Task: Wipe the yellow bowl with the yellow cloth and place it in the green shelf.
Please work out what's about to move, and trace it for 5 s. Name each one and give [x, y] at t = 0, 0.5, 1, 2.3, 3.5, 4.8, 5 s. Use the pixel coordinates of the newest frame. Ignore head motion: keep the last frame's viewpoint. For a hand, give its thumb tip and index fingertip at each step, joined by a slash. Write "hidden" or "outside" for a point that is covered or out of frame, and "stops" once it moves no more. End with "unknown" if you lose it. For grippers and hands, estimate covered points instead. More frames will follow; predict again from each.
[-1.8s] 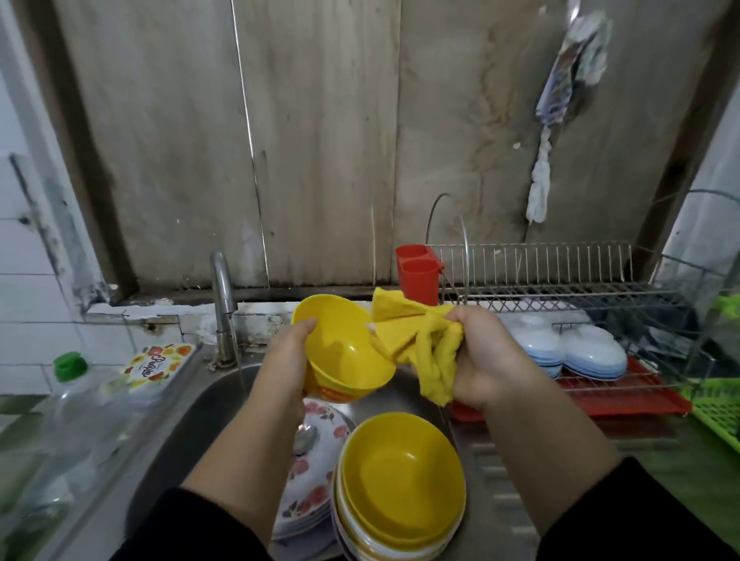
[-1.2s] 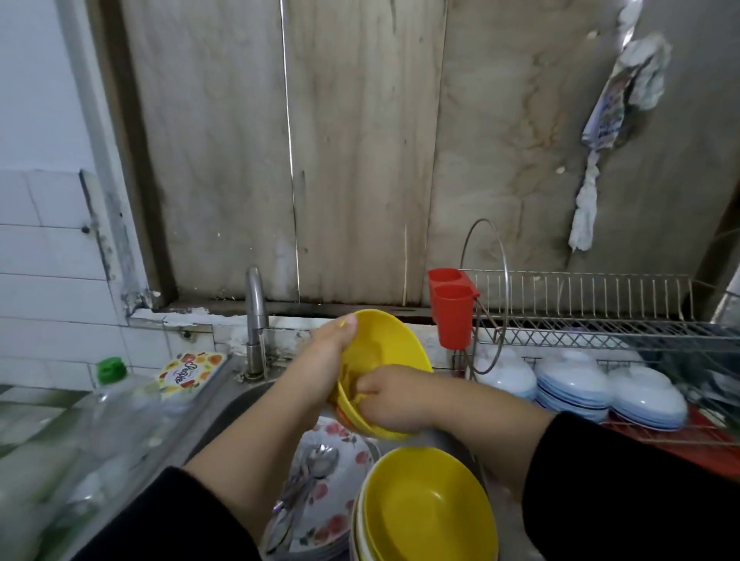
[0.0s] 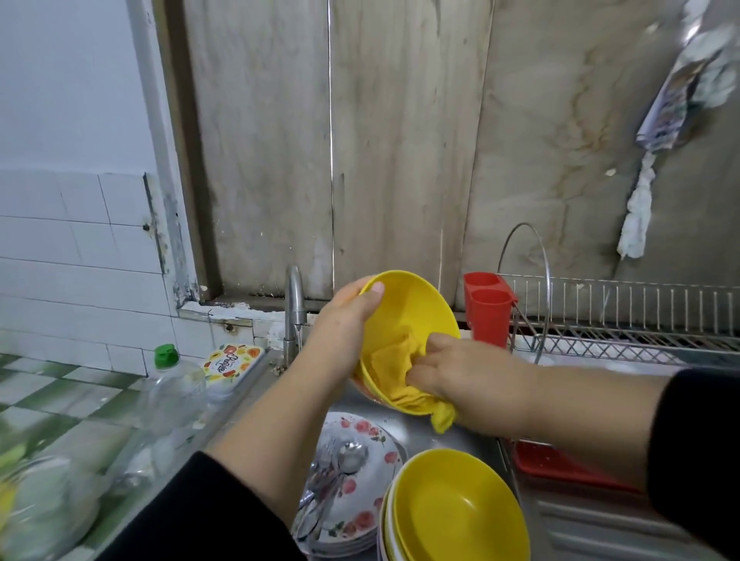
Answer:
yellow plastic bowl: [406, 335] [413, 319] [412, 326] [349, 358] [239, 465] [243, 501] [247, 464]
yellow cloth: [399, 372] [418, 370] [414, 375] [345, 404] [248, 401] [219, 406] [293, 396]
left hand: [384, 274]/[384, 271] [387, 314]/[376, 300] [409, 320]/[382, 312] [311, 346]/[319, 349] [200, 398]/[221, 402] [221, 384]/[243, 400] [215, 369]/[221, 411]
right hand: [437, 407]/[425, 395] [440, 399]/[437, 400] [442, 403]/[438, 411] [369, 443]/[338, 443] [254, 444]/[226, 442] [143, 430]/[216, 372] [259, 346]/[258, 360]

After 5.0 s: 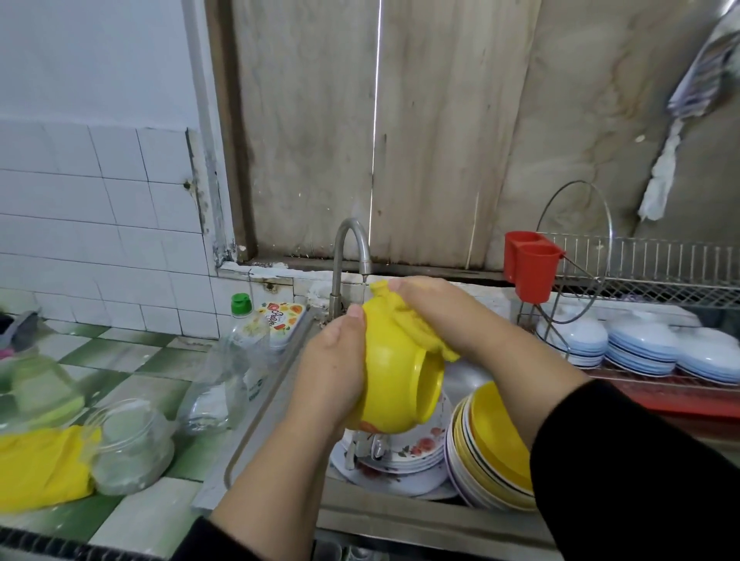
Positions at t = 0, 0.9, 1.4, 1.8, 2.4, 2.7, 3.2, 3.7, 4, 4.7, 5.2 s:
yellow plastic bowl: [395, 370] [414, 310] [416, 316] [419, 320] [427, 313] [413, 315] [511, 357] [616, 403] [725, 352] outside outside
yellow cloth: [410, 322] [490, 322] [475, 339] [470, 357] [479, 331] [456, 329] [439, 329] [536, 364] [660, 368] outside outside
left hand: [353, 295]/[370, 327] [344, 261]/[377, 277] [350, 267]/[374, 283] [366, 281]/[390, 282] [429, 321]/[463, 314] [389, 299]/[458, 299] [425, 311]/[447, 307] [501, 334]/[538, 335] [637, 346]/[653, 345] outside outside
right hand: [380, 279]/[373, 293] [481, 256]/[429, 278] [482, 280]/[427, 293] [477, 300]/[428, 316] [475, 305]/[489, 301] [430, 340]/[427, 299] [443, 399]/[445, 279] [578, 433]/[574, 321] [705, 434]/[718, 339] outside outside

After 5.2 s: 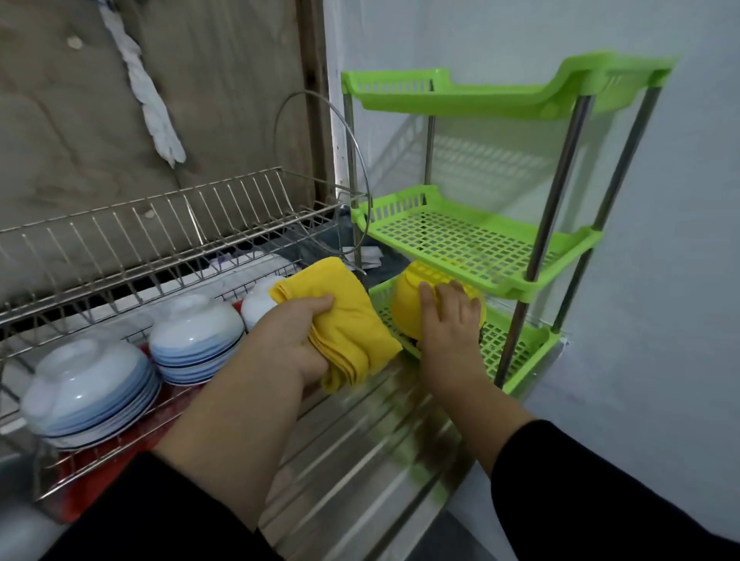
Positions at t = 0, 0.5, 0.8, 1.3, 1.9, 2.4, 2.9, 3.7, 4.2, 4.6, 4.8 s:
yellow plastic bowl: [430, 301] [446, 308] [445, 308] [438, 319] [438, 319] [438, 319] [438, 319] [438, 319] [438, 319] hidden hidden
yellow cloth: [341, 320] [353, 332] [353, 335] [334, 353] [92, 555] outside outside outside outside outside outside
left hand: [341, 300]/[339, 302] [355, 312]/[359, 311] [355, 314]/[353, 316] [329, 332]/[345, 331] [81, 484]/[114, 461] outside outside outside outside unknown
right hand: [435, 369]/[433, 300] [429, 332]/[444, 278] [424, 332]/[444, 281] [355, 325]/[347, 343] outside/[84, 489] outside outside outside outside outside outside

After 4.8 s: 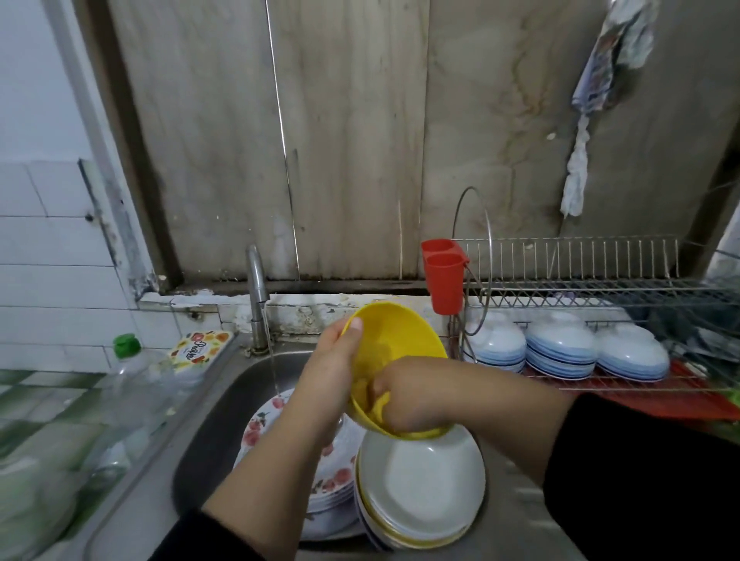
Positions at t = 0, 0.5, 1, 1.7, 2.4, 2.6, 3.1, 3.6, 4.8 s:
yellow plastic bowl: [395, 361] [389, 336] [366, 300] [385, 284] [378, 281] [383, 266] [362, 293] [327, 352] [312, 362]
yellow cloth: [372, 399] [379, 307] [393, 318] [392, 308] [386, 304] [379, 303] [396, 330] [380, 408] [387, 321]
left hand: [360, 310]/[360, 309] [352, 289]/[372, 298] [332, 251]/[336, 254] [355, 255]/[362, 261] [346, 241]/[356, 258] [370, 262]/[358, 263] [316, 257]/[338, 266] [271, 344]/[305, 336] [280, 302]/[295, 318]
right hand: [381, 393]/[371, 392] [378, 336]/[365, 324] [452, 357]/[369, 328] [427, 330]/[421, 334] [420, 323]/[415, 331] [390, 353]/[383, 329] [360, 358]/[364, 335] [388, 351]/[330, 345] [378, 309]/[363, 308]

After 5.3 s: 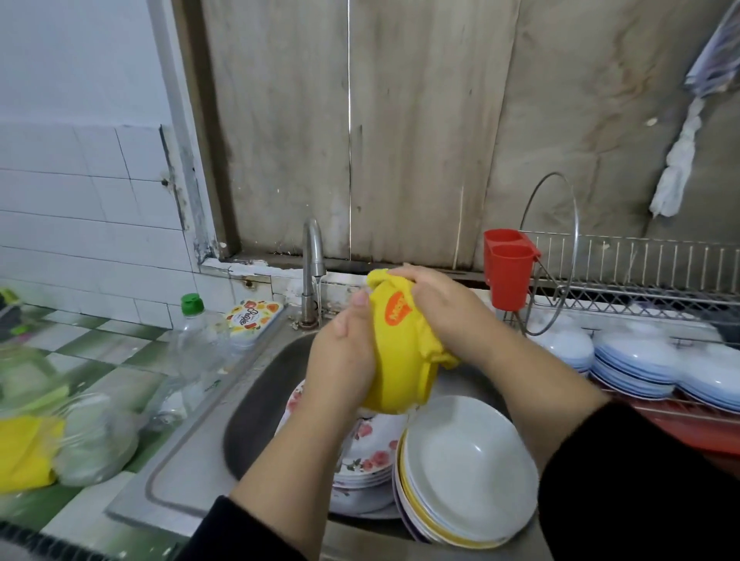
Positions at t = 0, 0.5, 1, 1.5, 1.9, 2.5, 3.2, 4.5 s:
yellow plastic bowl: [393, 345] [387, 329] [402, 319] [403, 298] [411, 294] [374, 319] [423, 416] outside
yellow cloth: [425, 335] [445, 354] [472, 335] [449, 351] [452, 352] [411, 341] [386, 370] outside
left hand: [355, 284]/[384, 323] [330, 266]/[363, 291] [345, 259]/[371, 280] [354, 255]/[372, 257] [385, 279]/[404, 277] [361, 305]/[437, 316] [358, 350]/[385, 344] outside
right hand: [401, 288]/[375, 272] [435, 306]/[418, 320] [448, 291]/[446, 302] [435, 312]/[401, 294] [440, 308]/[410, 294] [415, 310]/[416, 274] [376, 439]/[428, 328] outside

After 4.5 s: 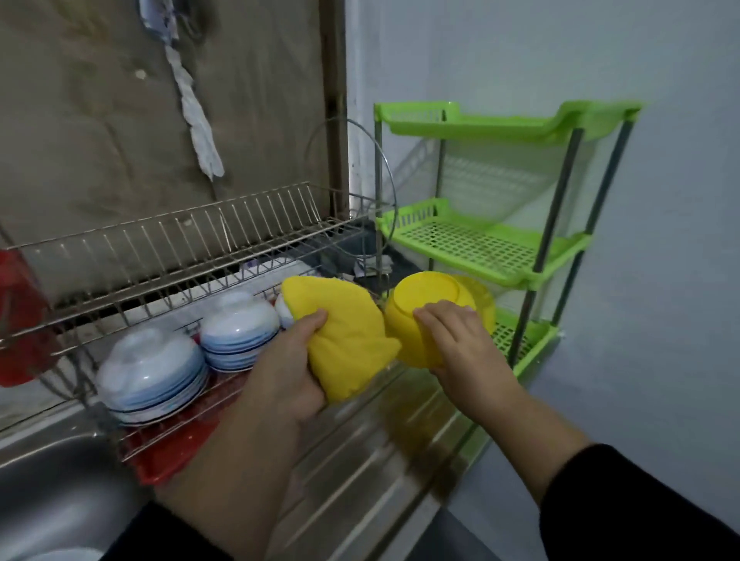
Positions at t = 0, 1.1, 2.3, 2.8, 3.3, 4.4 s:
yellow plastic bowl: [428, 317] [458, 299] [412, 349] stops
yellow cloth: [341, 335] [390, 294] [130, 445] outside outside outside
left hand: [333, 310]/[340, 313] [389, 283]/[391, 279] [85, 447]/[149, 389] outside outside outside
right hand: [442, 379]/[420, 312] [460, 321]/[460, 270] [204, 459]/[199, 395] outside outside outside

